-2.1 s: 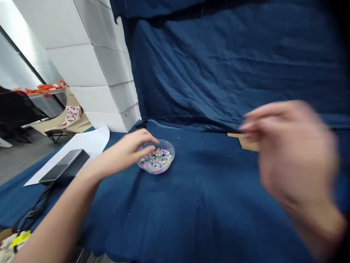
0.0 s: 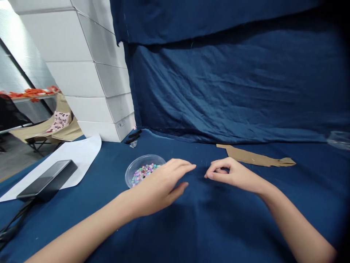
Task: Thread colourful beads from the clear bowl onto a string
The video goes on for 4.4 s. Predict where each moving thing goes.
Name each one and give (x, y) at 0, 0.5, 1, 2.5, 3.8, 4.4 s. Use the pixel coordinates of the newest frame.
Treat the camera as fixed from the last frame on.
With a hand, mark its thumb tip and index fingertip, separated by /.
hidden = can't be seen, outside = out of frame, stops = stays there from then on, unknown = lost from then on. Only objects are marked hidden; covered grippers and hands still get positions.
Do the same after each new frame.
thin transparent string: (206, 176) (223, 158) (211, 165) (185, 167) (190, 161) (184, 176)
left hand: (187, 182)/(199, 168) (202, 173)/(201, 185) (209, 184)/(209, 200) (189, 163)/(183, 178) (180, 162)/(181, 168) (182, 178)/(186, 179)
right hand: (206, 176)/(206, 181) (234, 143)/(228, 147) (224, 148)/(219, 151) (194, 169)/(204, 137) (203, 154)/(199, 165) (182, 181)/(179, 155)

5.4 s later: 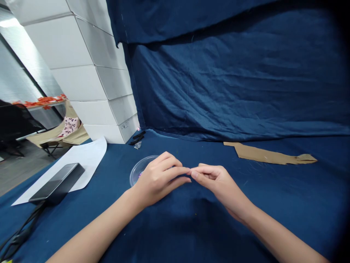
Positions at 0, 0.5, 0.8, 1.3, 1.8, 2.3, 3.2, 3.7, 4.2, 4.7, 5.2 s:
clear plastic bowl of colourful beads: (148, 174) (148, 174) (148, 174) (148, 174) (148, 174) (148, 174) (176, 201) (177, 205) stops
thin transparent string: (191, 172) (189, 172) (189, 178) (189, 173) (187, 175) (190, 173) (215, 151) (201, 160) (188, 175) (187, 176) (185, 179)
left hand: (188, 179)/(190, 172) (186, 176)/(193, 169) (183, 177)/(190, 179) (187, 180)/(191, 173) (184, 174)/(189, 176) (164, 156)/(163, 147) (160, 183)/(163, 172) (183, 216)/(185, 206) (184, 200)/(182, 201) (181, 193)/(186, 190) (178, 204)/(182, 202)
right hand: (190, 172)/(186, 178) (188, 174)/(183, 179) (186, 180)/(181, 186) (191, 175)/(184, 173) (190, 177)/(182, 173) (193, 173)/(193, 178) (219, 148)/(216, 152) (204, 157)/(201, 162) (187, 174)/(189, 184) (189, 176)/(190, 185) (186, 180)/(187, 187)

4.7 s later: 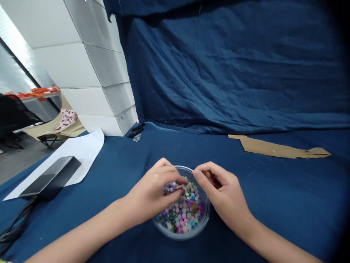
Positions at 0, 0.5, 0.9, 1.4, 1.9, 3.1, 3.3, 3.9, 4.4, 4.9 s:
thin transparent string: (192, 172) (190, 176) (189, 176) (194, 175) (194, 185) (189, 186) (188, 187) (187, 187) (189, 184) (185, 180)
left hand: (185, 191)/(191, 188) (182, 203)/(185, 201) (183, 204)/(187, 204) (187, 191)/(191, 181) (189, 200)/(189, 189) (189, 197)/(193, 185) (189, 197)/(194, 184) (189, 197)/(192, 184) (187, 190)/(194, 183) (184, 184)/(184, 177)
right hand: (195, 173)/(195, 182) (191, 177)/(192, 184) (191, 176)/(191, 184) (196, 177)/(195, 183) (195, 186)/(195, 193) (190, 187)/(188, 194) (190, 188)/(187, 195) (189, 189)/(183, 193) (191, 185)/(186, 189) (189, 184)/(184, 183)

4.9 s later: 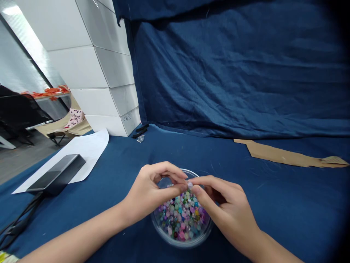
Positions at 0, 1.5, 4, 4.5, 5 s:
thin transparent string: (188, 183) (217, 157) (198, 117) (323, 166) (248, 101)
pale lilac bead: (190, 186) (209, 155) outside outside (332, 173)
left hand: (187, 187)/(187, 180) (220, 161)/(218, 164) unknown
right hand: (193, 188)/(188, 186) (218, 156)/(214, 159) outside outside (254, 104)/(241, 65)

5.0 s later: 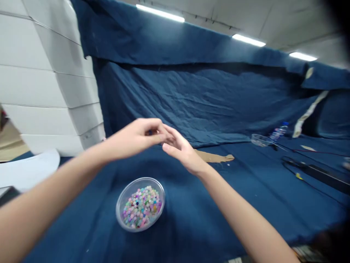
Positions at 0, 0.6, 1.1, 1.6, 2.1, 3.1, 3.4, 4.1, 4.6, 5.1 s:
thin transparent string: (166, 140) (152, 172) (152, 179) (148, 189) stops
right hand: (165, 142)/(164, 123) (154, 169)/(154, 175) (153, 176)/(154, 186) (149, 184)/(148, 195) (150, 183)/(148, 193) (150, 182)/(148, 193) (149, 182)/(148, 194) (146, 187)/(147, 199) (146, 189)/(145, 200) (150, 188)/(153, 192)

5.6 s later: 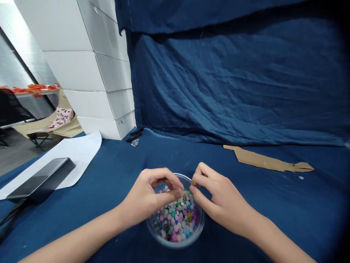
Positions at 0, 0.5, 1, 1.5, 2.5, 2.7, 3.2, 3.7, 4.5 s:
thin transparent string: (188, 189) (188, 189) (183, 189) (180, 188) (191, 180) (192, 183) (192, 181) (189, 189) (187, 190)
left hand: (185, 193)/(183, 190) (185, 194)/(182, 190) (182, 191)/(180, 192) (175, 187)/(178, 190) (183, 196)/(182, 193) (183, 193)/(180, 189) (183, 195)/(186, 186) (184, 199)/(184, 190) (185, 201)/(187, 192)
right hand: (195, 186)/(194, 194) (195, 180)/(197, 188) (186, 190)/(181, 192) (186, 189)/(185, 191) (195, 182)/(195, 190) (195, 183)/(195, 190) (194, 184)/(194, 191) (193, 188)/(191, 194) (190, 189)/(189, 197)

